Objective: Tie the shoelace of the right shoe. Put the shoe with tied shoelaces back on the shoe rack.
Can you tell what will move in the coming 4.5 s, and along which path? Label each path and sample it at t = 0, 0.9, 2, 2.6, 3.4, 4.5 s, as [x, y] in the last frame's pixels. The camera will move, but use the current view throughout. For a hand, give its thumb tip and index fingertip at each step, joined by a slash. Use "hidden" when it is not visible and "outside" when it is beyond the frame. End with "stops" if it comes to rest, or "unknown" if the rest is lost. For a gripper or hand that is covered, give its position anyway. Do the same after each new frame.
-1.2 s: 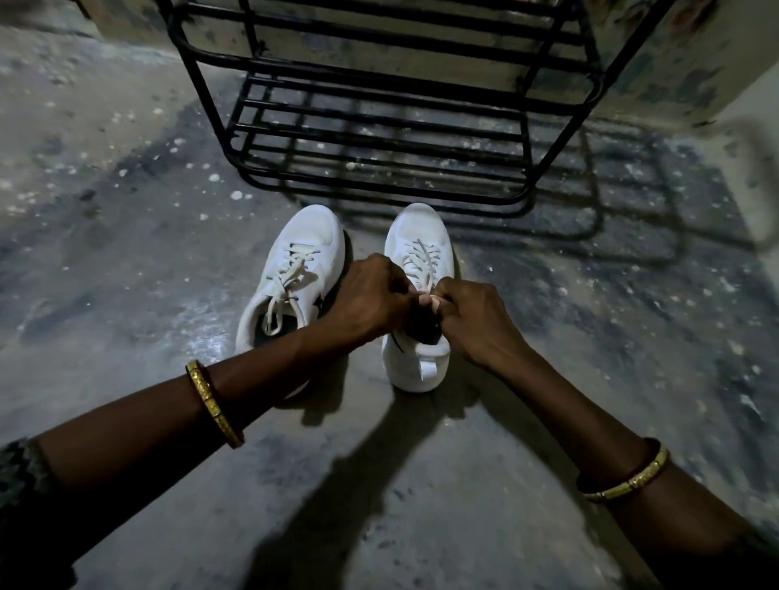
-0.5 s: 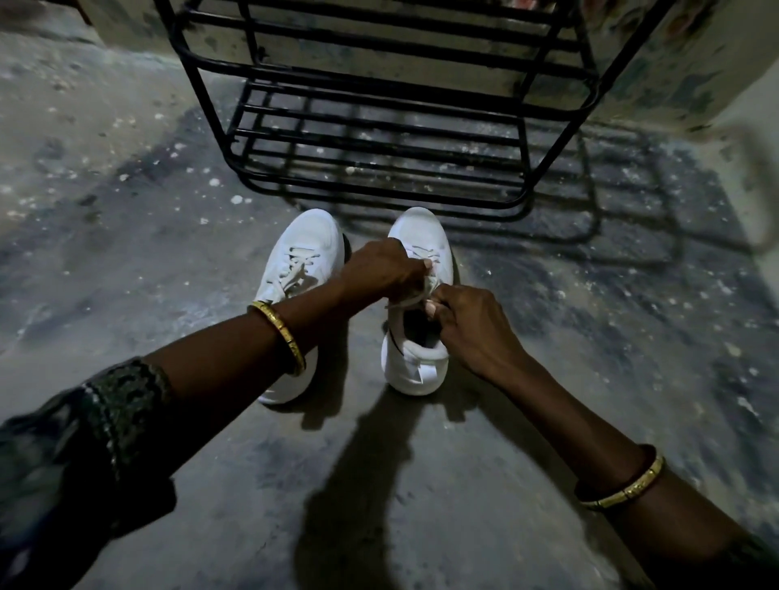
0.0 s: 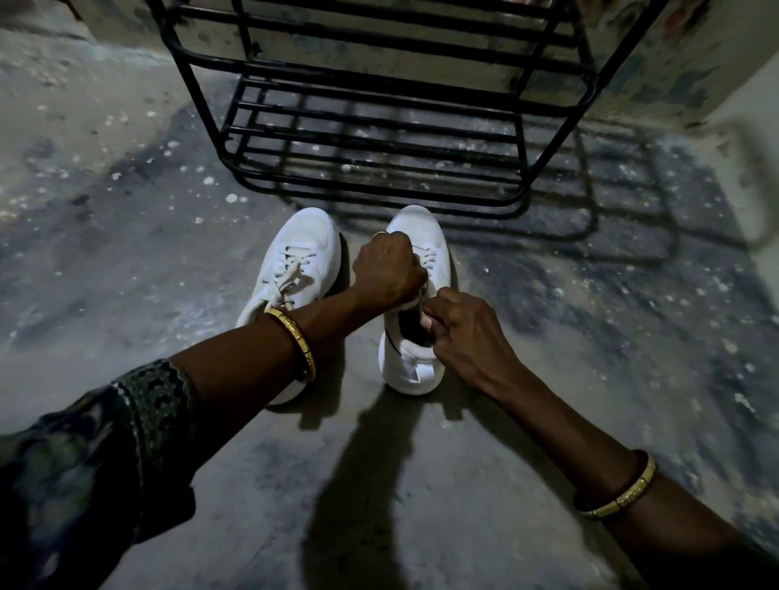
white left sneaker: [290, 287] [288, 300] [334, 301] [334, 270] hidden outside
white right sneaker: [415, 299] [415, 295] [411, 299] [409, 269] outside outside
left hand: [411, 265]/[400, 265] [269, 321]/[276, 311] [322, 341]/[322, 306] [312, 311]/[327, 279] unknown
right hand: [434, 324]/[435, 331] [415, 330]/[422, 314] [425, 322]/[424, 311] [432, 300]/[435, 276] outside outside

